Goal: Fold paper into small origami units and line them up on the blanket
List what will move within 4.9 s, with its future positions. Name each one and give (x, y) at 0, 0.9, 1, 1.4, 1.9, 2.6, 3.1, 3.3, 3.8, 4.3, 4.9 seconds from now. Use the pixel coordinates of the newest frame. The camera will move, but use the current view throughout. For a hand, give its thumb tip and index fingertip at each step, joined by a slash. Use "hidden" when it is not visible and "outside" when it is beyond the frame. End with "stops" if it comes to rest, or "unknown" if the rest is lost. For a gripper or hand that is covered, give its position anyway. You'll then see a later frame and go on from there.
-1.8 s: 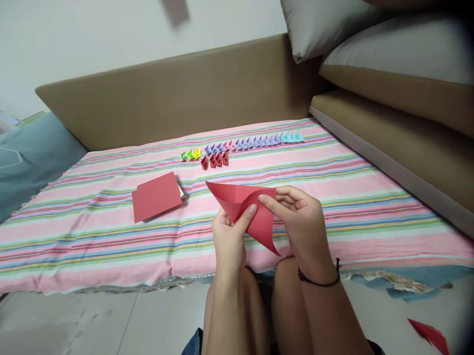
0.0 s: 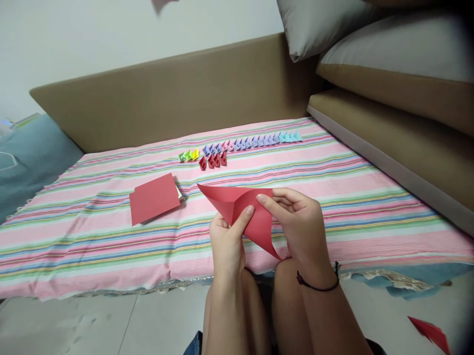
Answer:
red paper folded into a triangle: (246, 209) (256, 205) (259, 204) (259, 205) (260, 206) (257, 209) (257, 213) (259, 216) (258, 216) (260, 218) (268, 215)
left hand: (253, 207)/(244, 197) (251, 210)/(245, 205) (251, 211)/(244, 206) (250, 209)/(244, 207) (252, 210)/(249, 204) (242, 210)/(240, 214) (242, 210)/(240, 211) (247, 210)/(245, 206) (237, 208)/(233, 207) (224, 205)/(220, 210) (224, 205)/(220, 196)
right hand: (259, 198)/(263, 199) (273, 192)/(277, 195) (275, 191)/(278, 195) (275, 190)/(277, 194) (273, 191)/(277, 193) (269, 194)/(271, 196) (269, 197)/(270, 198) (266, 199)/(268, 201) (268, 201)/(270, 204) (272, 201)/(274, 204) (279, 199)/(283, 200)

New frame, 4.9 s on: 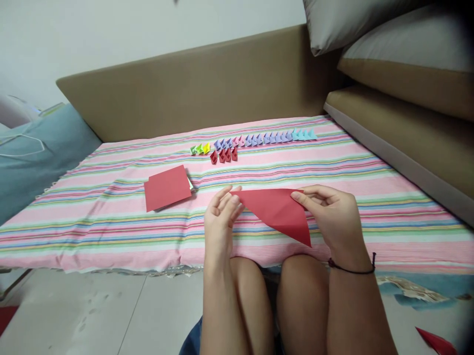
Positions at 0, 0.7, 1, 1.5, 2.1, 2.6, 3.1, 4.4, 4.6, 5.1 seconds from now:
red paper folded into a triangle: (280, 209) (283, 204) (273, 199) (267, 197) (276, 191) (286, 188) (291, 184) (235, 211) (225, 216) (254, 254)
left hand: (237, 196)/(232, 188) (218, 195)/(218, 197) (261, 197)/(266, 202) (264, 201)/(265, 205) (284, 217)/(275, 217) (293, 228)/(283, 221) (296, 237)/(290, 225) (222, 191)/(252, 186) (208, 192)/(244, 178) (251, 209)/(256, 192)
right hand: (293, 194)/(296, 195) (298, 189)/(302, 190) (287, 188)/(291, 190) (286, 185)/(288, 189) (298, 180)/(297, 182) (310, 176)/(311, 178) (316, 173)/(314, 177) (266, 220)/(258, 228) (256, 229)/(249, 236) (285, 246)/(282, 251)

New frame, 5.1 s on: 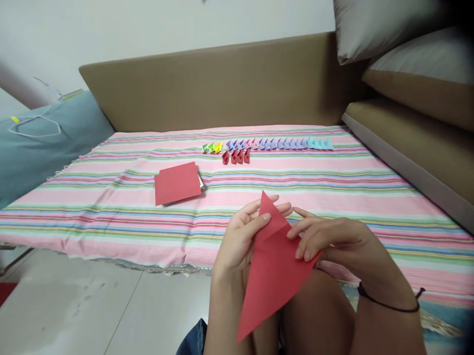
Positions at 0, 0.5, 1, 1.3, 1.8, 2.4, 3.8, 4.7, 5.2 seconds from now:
red paper folded into a triangle: (273, 262) (283, 276) (289, 207) (279, 203) (278, 202) (280, 202) (289, 205) (287, 220) (289, 219)
left hand: (272, 214)/(276, 197) (263, 204)/(271, 208) (262, 196)/(274, 199) (268, 203)/(267, 205) (268, 202)/(266, 202) (274, 205)/(271, 203) (276, 207)/(272, 189) (276, 218)/(281, 193) (270, 217)/(274, 194)
right hand: (309, 259)/(305, 263) (316, 262)/(312, 269) (311, 192)/(310, 196) (306, 192)/(304, 198) (304, 192)/(303, 194) (304, 190)/(304, 194) (298, 202)/(290, 196) (299, 214)/(298, 218) (332, 211)/(327, 202)

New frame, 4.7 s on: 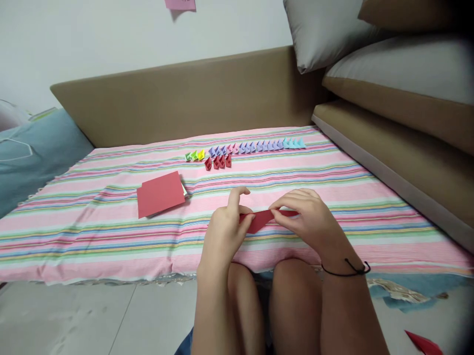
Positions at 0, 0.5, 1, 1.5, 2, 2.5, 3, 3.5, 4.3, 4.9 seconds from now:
red paper folded into a triangle: (260, 218) (260, 217) (261, 219) (264, 220) (266, 224) (265, 221) (271, 221) (264, 221) (264, 200) (257, 198)
left hand: (250, 217)/(252, 195) (245, 217)/(246, 196) (246, 219)/(245, 197) (256, 217)/(263, 206) (258, 218)/(266, 220) (228, 211)/(232, 213) (267, 213)/(272, 213) (221, 206)/(226, 203) (249, 202)/(250, 205) (259, 210)/(255, 202)
right hand: (271, 211)/(270, 216) (295, 206)/(290, 198) (307, 209)/(303, 213) (265, 214)/(267, 224) (266, 215)/(268, 228) (273, 217)/(274, 225) (269, 214)/(269, 224) (272, 217)/(273, 223) (275, 194)/(266, 193) (268, 198)/(267, 202)

